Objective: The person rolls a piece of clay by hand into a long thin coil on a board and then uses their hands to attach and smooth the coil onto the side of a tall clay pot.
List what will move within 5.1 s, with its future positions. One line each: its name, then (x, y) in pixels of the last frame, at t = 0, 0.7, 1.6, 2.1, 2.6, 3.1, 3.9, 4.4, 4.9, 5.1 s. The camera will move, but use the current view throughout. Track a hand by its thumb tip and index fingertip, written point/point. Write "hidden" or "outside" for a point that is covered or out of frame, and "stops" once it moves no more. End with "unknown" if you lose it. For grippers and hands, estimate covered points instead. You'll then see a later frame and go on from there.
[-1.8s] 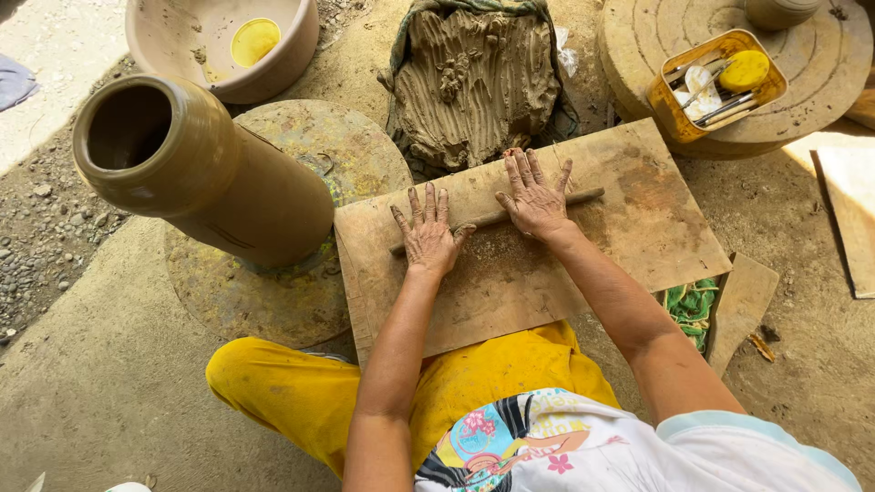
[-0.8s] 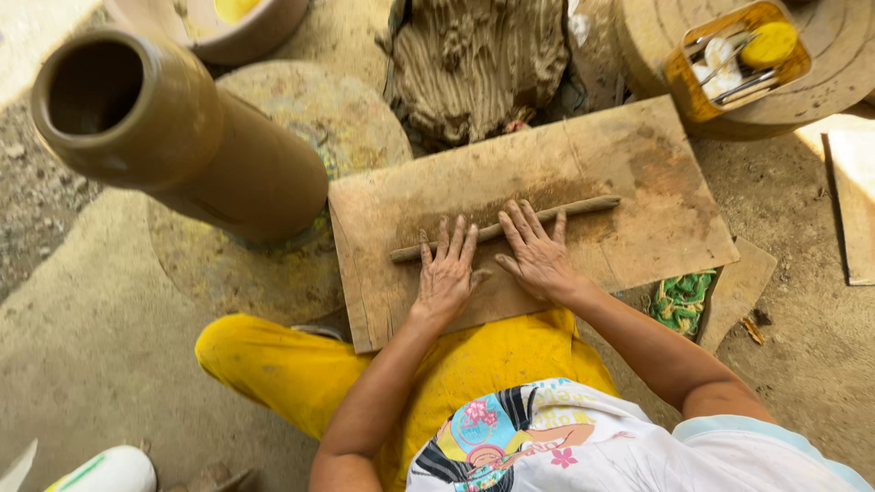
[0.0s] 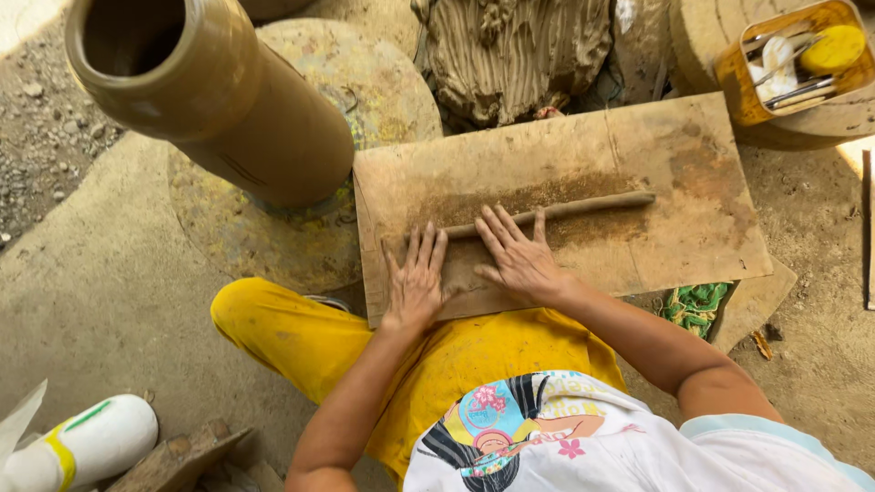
long clay coil: (526, 217) (524, 207) (523, 214) (527, 211) (527, 198) (526, 215) (524, 222) (518, 202) (525, 200) (526, 202)
left hand: (466, 289)/(441, 235) (441, 266)/(420, 216) (435, 309)/(412, 254) (428, 268)/(413, 225) (455, 236)/(427, 191) (488, 295)/(460, 242) (507, 299)/(487, 240) (512, 263)/(492, 206) (524, 232)/(508, 176) (534, 235)/(510, 184)
right hand: (476, 270)/(480, 221) (450, 256)/(451, 207) (440, 298)/(432, 248) (419, 260)/(418, 213) (441, 224)/(450, 180) (483, 285)/(487, 232) (512, 268)/(523, 217) (510, 226)/(529, 179) (544, 191)/(560, 153) (544, 197)/(562, 156)

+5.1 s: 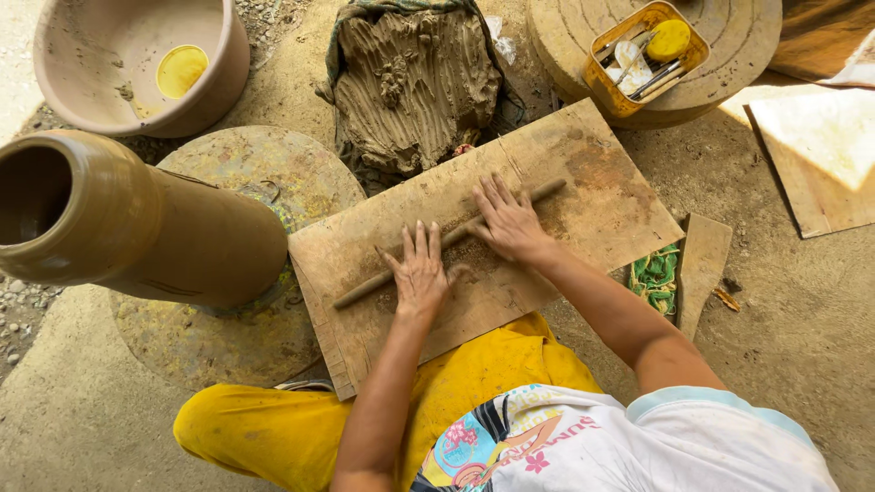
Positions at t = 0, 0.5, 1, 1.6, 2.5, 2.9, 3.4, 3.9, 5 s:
long clay coil: (454, 236) (456, 255) (448, 251) (448, 254) (453, 247) (450, 233) (446, 229) (453, 260) (447, 233)
left hand: (468, 265)/(434, 224) (354, 312)/(320, 275) (304, 334)/(267, 305) (329, 337)/(288, 308) (322, 334)/(281, 312) (304, 333)/(286, 322) (300, 338)/(283, 326) (306, 338)/(290, 326) (309, 343)/(294, 331)
right hand: (468, 227)/(475, 186) (519, 231)/(532, 190) (540, 235)/(560, 197) (542, 234)/(563, 193) (490, 271)/(493, 223) (472, 243)/(474, 199) (436, 233)/(442, 190) (463, 316)/(460, 263) (408, 261)/(411, 214)

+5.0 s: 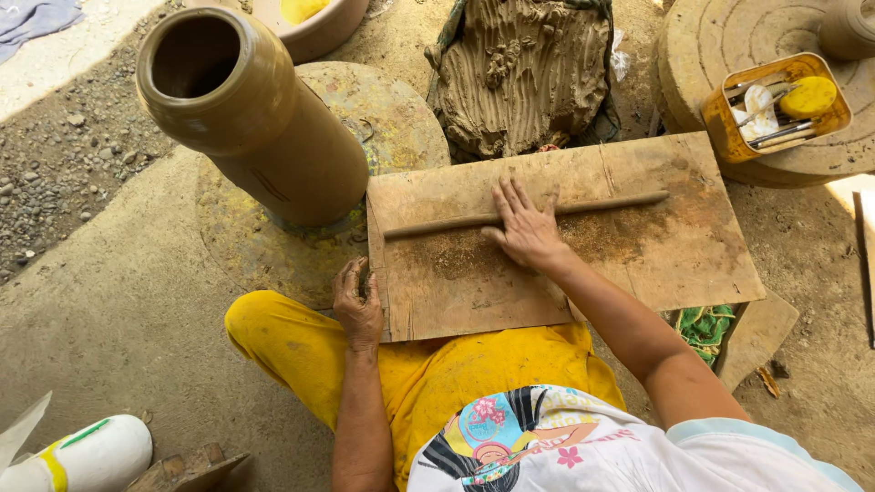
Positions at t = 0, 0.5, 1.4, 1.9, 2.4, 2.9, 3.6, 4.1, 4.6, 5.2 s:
long clay coil: (526, 213) (527, 222) (516, 219) (524, 219) (557, 219) (559, 224) (569, 229) (563, 228) (559, 224) (558, 222)
left hand: (373, 276)/(363, 261) (372, 276)/(364, 260) (400, 260)/(383, 227) (384, 240)/(395, 225) (408, 247)/(411, 233) (474, 294)/(428, 242) (497, 295)/(454, 244) (496, 314)/(448, 261) (497, 239)/(453, 196) (514, 235)/(474, 193)
right hand: (482, 228)/(496, 186) (469, 248)/(481, 202) (532, 226)/(537, 184) (660, 198)/(647, 192) (717, 190)/(710, 188) (595, 250)/(614, 206) (593, 243)/(608, 201) (599, 240)/(613, 204) (606, 243)/(619, 210) (611, 243)/(623, 213)

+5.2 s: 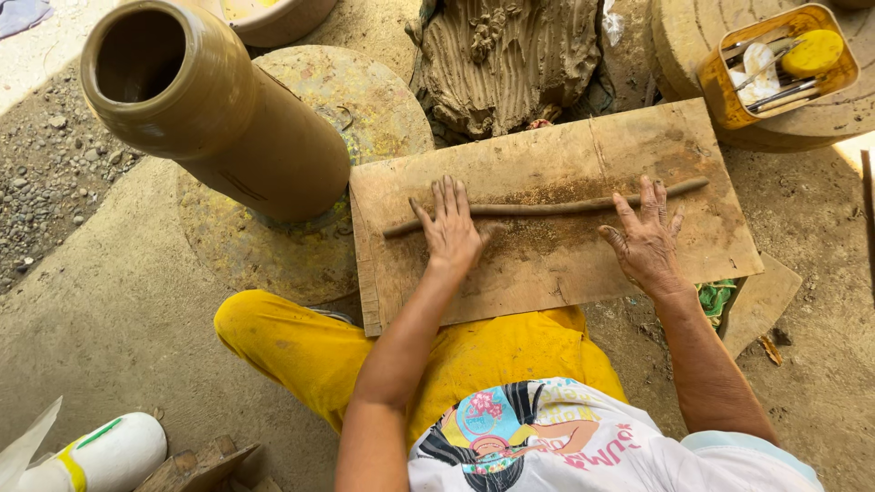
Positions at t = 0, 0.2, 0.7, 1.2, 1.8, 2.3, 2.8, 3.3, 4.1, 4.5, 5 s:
long clay coil: (547, 209) (544, 203) (547, 209) (547, 212) (543, 207) (543, 204) (537, 204) (535, 207) (530, 208) (535, 204) (529, 196)
left hand: (502, 223)/(459, 181) (505, 236)/(460, 192) (525, 237)/(483, 190) (516, 294)/(477, 229) (456, 259)/(424, 212) (433, 240)/(420, 196) (434, 291)/(406, 242) (421, 292)/(392, 244) (466, 290)/(440, 236) (480, 246)/(456, 199) (509, 254)/(487, 203)
right hand: (602, 231)/(616, 197) (605, 231)/(619, 199) (604, 231)/(618, 200) (551, 247)/(562, 203) (472, 240)/(478, 192) (441, 231)/(440, 192) (430, 282)/(421, 238) (420, 285)/(409, 240) (464, 267)/(467, 219) (466, 226)/(472, 186) (495, 230)/(499, 190)

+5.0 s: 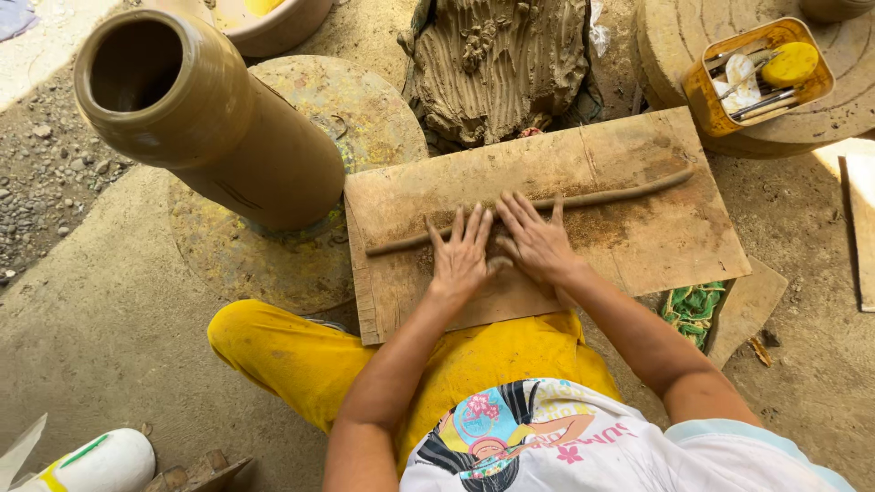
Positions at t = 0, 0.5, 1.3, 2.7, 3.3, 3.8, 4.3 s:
long clay coil: (530, 205) (535, 205) (538, 203) (596, 194) stops
small clay loop: hidden hidden hidden (436, 211) (437, 221) (425, 249) (424, 253)
left hand: (511, 262)/(488, 211) (485, 220)/(489, 202) (470, 221)/(471, 213) (409, 239)/(399, 225) (426, 256)/(414, 241) (402, 262)/(401, 243) (395, 268)/(392, 252)
right hand: (497, 239)/(501, 199) (507, 223)/(504, 200) (498, 223)/(493, 208) (459, 243)/(450, 227) (457, 237)/(449, 220) (448, 246)/(440, 237) (449, 272)/(436, 231)

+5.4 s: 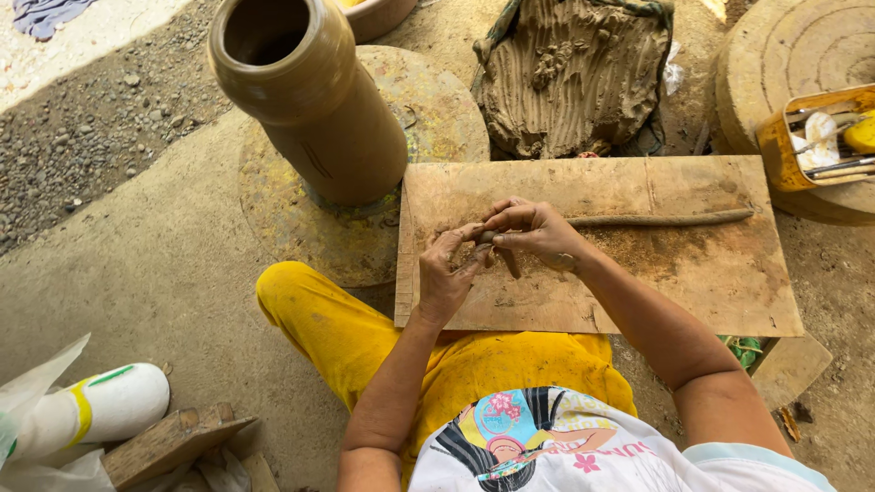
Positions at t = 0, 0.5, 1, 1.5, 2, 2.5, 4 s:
small clay loop: (489, 238) (494, 204) (389, 186) (325, 176) (307, 151) (301, 151) (315, 146)
short curved clay piece: (509, 260) (484, 253) (459, 239) stops
left hand: (489, 250)/(479, 226) (494, 258)/(489, 233) (409, 230)/(385, 231) (336, 182)/(329, 179) (316, 156)/(294, 138) (310, 140)/(299, 135) (329, 162)/(312, 161)
right hand: (496, 241)/(483, 232) (491, 217)/(487, 213) (392, 184)/(388, 165) (378, 196)/(364, 147) (477, 185)/(473, 158) (497, 191)/(493, 169) (524, 195)/(521, 177)

